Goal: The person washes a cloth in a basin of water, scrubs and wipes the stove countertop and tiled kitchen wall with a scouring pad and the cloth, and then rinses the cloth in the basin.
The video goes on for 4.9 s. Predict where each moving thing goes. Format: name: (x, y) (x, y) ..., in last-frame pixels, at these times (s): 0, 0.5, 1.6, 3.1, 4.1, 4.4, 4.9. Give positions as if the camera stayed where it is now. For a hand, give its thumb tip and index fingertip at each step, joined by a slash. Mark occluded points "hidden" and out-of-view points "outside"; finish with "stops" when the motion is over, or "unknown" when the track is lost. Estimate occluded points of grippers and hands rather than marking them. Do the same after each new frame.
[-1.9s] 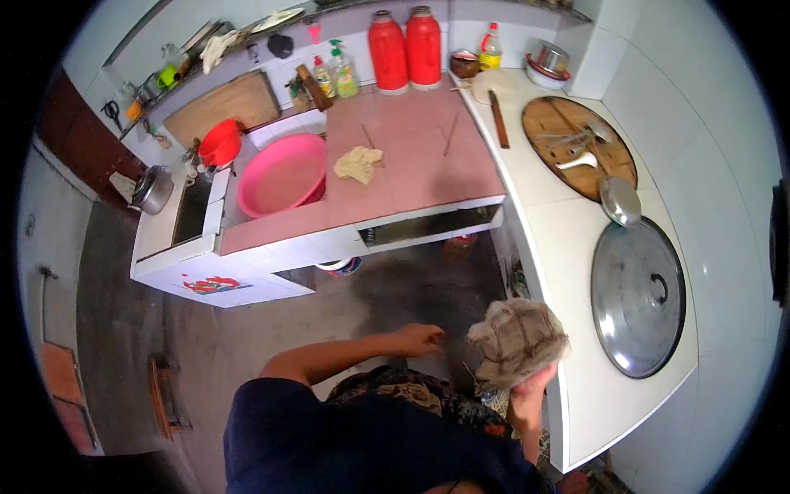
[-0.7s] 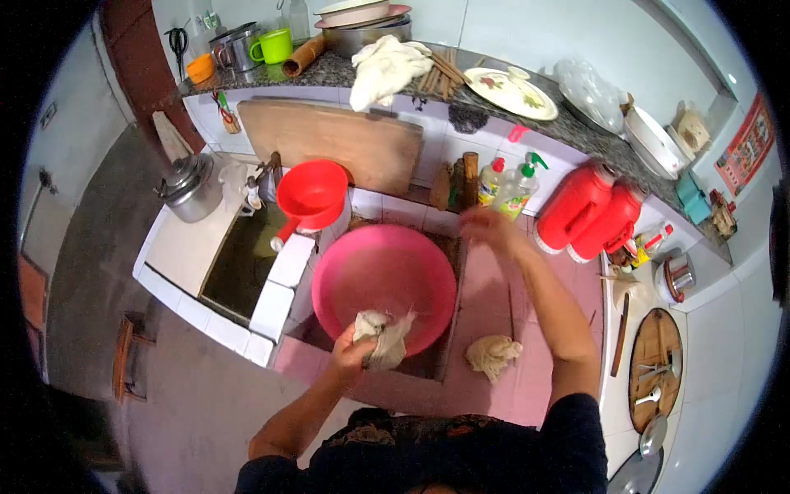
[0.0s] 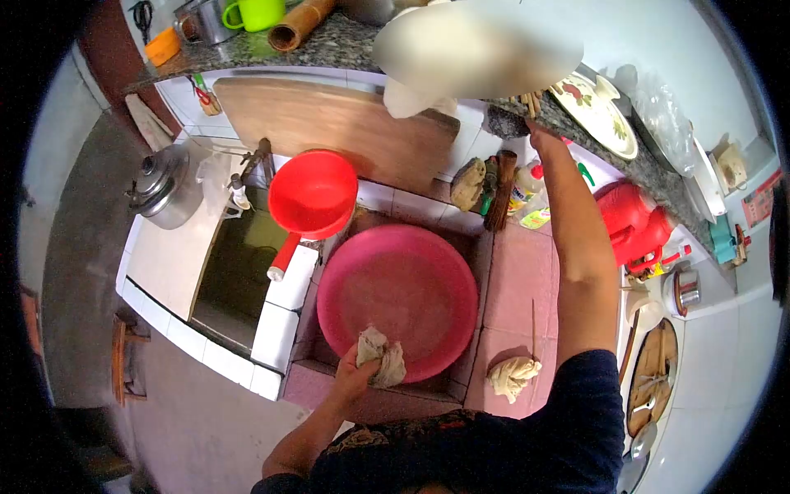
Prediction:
beige checked dishcloth: (381, 356) (375, 345) (386, 336) (386, 332) (380, 332) (376, 329) (373, 334)
steel wool scouring pad: (506, 122) (522, 127) (514, 129) (506, 141) (444, 217) (430, 234) (442, 238)
left hand: (378, 360)/(377, 339) (373, 350)/(371, 331) (375, 335)/(382, 327) (379, 341)/(386, 329) (377, 353)/(380, 340) stops
right hand: (568, 103)/(543, 84) (553, 83)/(530, 73) (522, 94)/(507, 94) (518, 121)/(511, 118) (450, 211)/(443, 207) (448, 237)/(438, 230) (451, 243)/(454, 238)

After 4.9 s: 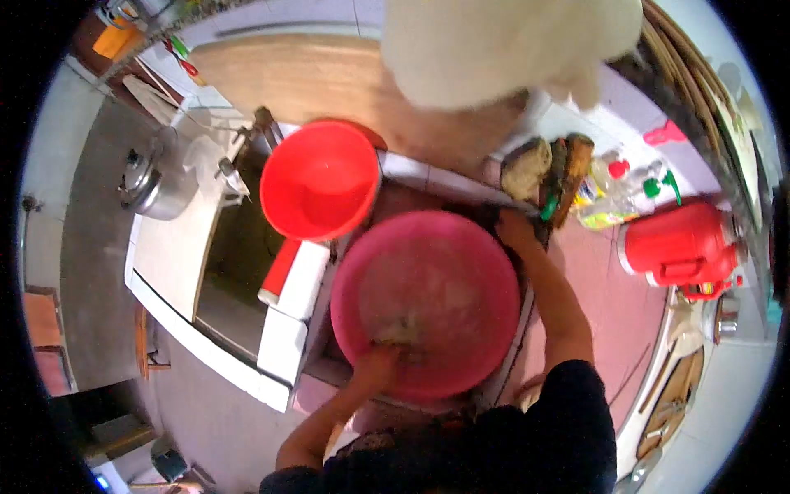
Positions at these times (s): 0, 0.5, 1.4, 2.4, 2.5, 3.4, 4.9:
beige checked dishcloth: (395, 335) (403, 327) (408, 332) (408, 332) (408, 332) (408, 332) (438, 383)
steel wool scouring pad: (489, 219) (473, 299) (453, 284) (524, 293) (584, 260) (653, 216) outside
left hand: (395, 362)/(402, 349) (396, 364)/(401, 345) (480, 324)/(466, 290) (648, 212)/(666, 195) (653, 198)/(666, 185) (668, 197)/(681, 189) (454, 378)/(446, 364)
right hand: (499, 226)/(504, 220) (460, 323)/(455, 301) (485, 295)/(488, 251) (536, 285)/(533, 270) (592, 251)/(582, 241) (670, 211)/(660, 195) outside

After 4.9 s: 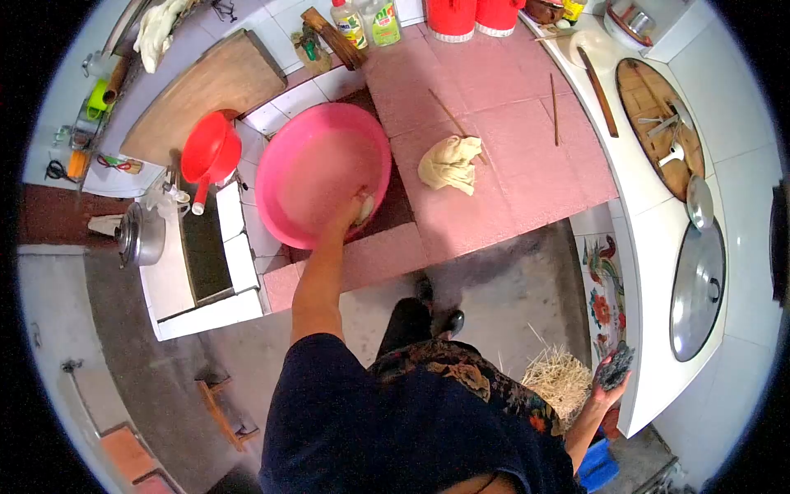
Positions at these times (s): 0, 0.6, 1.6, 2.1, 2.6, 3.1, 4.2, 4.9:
beige checked dishcloth: (364, 207) (351, 199) hidden hidden (583, 327) (666, 404) (678, 389) (677, 386)
steel wool scouring pad: (616, 367) (594, 400) (528, 460) (532, 465) (528, 483) (521, 483) (662, 400) (681, 382)
left hand: (365, 190)/(362, 189) (356, 188)/(356, 187) (356, 195)/(363, 191) (362, 189)/(374, 184) (589, 332)/(592, 316) (674, 403)/(681, 398) (680, 386)/(684, 390) (679, 383)/(680, 384)
right hand: (630, 368)/(626, 353) (610, 403)/(610, 388) (537, 471)/(544, 456) (537, 475)/(545, 463) (528, 493)/(536, 485) (517, 493)/(528, 486) (661, 405)/(661, 398) (679, 387)/(680, 379)

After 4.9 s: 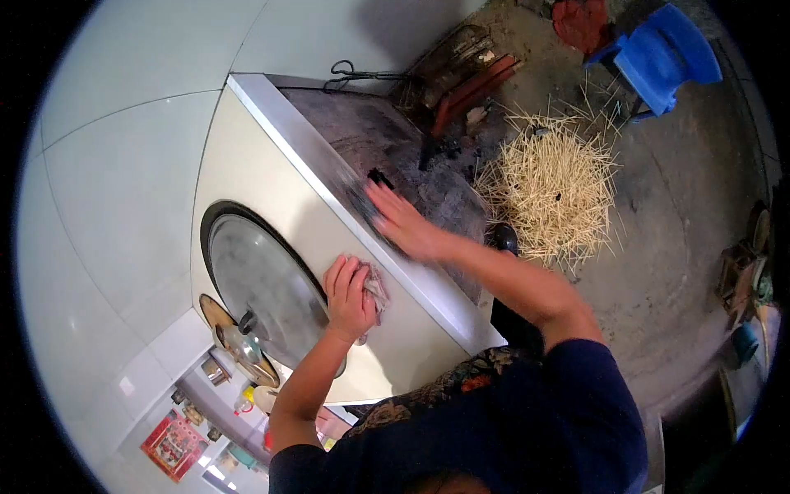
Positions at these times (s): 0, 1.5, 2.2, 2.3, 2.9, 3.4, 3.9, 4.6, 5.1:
beige checked dishcloth: (372, 290) (374, 294) (374, 292) (373, 291) (377, 296) (376, 293) (376, 288) (382, 278) (384, 282)
steel wool scouring pad: (367, 201) (308, 149) (310, 167) (373, 234) (391, 250) (331, 181) (282, 132) (293, 150) (351, 204)
right hand: (376, 225)/(369, 191) (325, 171)/(318, 146) (323, 197)/(320, 159) (384, 259)/(374, 218) (398, 276)/(393, 232) (333, 210)/(339, 165) (288, 155)/(291, 116) (306, 173)/(301, 133) (358, 231)/(354, 182)

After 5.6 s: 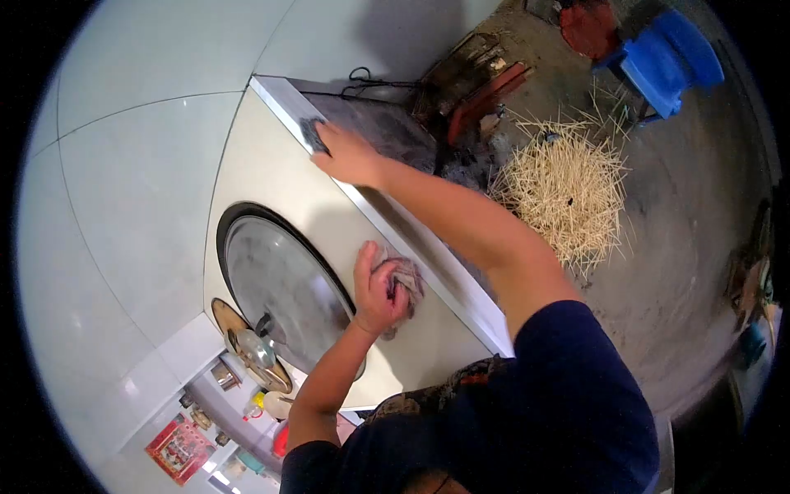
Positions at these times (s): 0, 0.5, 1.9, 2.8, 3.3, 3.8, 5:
beige checked dishcloth: (402, 284) (401, 290) (362, 345) (387, 393) (514, 431) (507, 343) (351, 172)
steel wool scouring pad: (314, 135) (436, 258) (377, 394) (324, 392) stops
left hand: (396, 283)/(390, 262) (395, 282)/(383, 260) (368, 408)/(361, 392) (372, 407)/(354, 393) (482, 474)/(490, 473) (426, 422)/(430, 415) (428, 359)/(421, 347)
right hand: (318, 159)/(326, 126) (437, 288)/(438, 244) (376, 356)/(372, 325) (393, 395)/(388, 386) (522, 388)/(537, 372) (496, 342)/(505, 315) (345, 182)/(347, 177)

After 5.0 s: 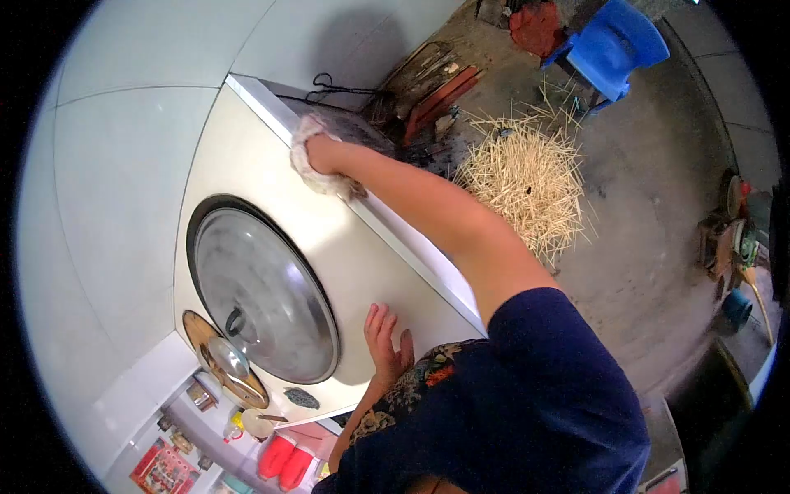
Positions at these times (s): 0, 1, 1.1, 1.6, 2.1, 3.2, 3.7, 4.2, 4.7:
beige checked dishcloth: (316, 158) (310, 156) (288, 137) (255, 96) (312, 152) (489, 318) (520, 392) outside outside
steel wool scouring pad: (301, 398) (301, 398) (301, 398) (301, 398) (301, 398) (301, 398) (301, 398) (311, 393) (378, 451)
left hand: (402, 330)/(392, 314) (385, 293)/(368, 274) (389, 295)/(370, 275) (395, 299)/(376, 277) (394, 297)/(378, 272) (388, 290)/(364, 269) (405, 398)/(389, 392) (328, 452)/(303, 458) outside
right hand: (310, 168)/(312, 163) (317, 182)/(307, 165) (294, 151)/(288, 137) (254, 104)/(256, 99) (304, 163)/(303, 157) (482, 322)/(477, 298) (524, 415)/(534, 358) outside outside

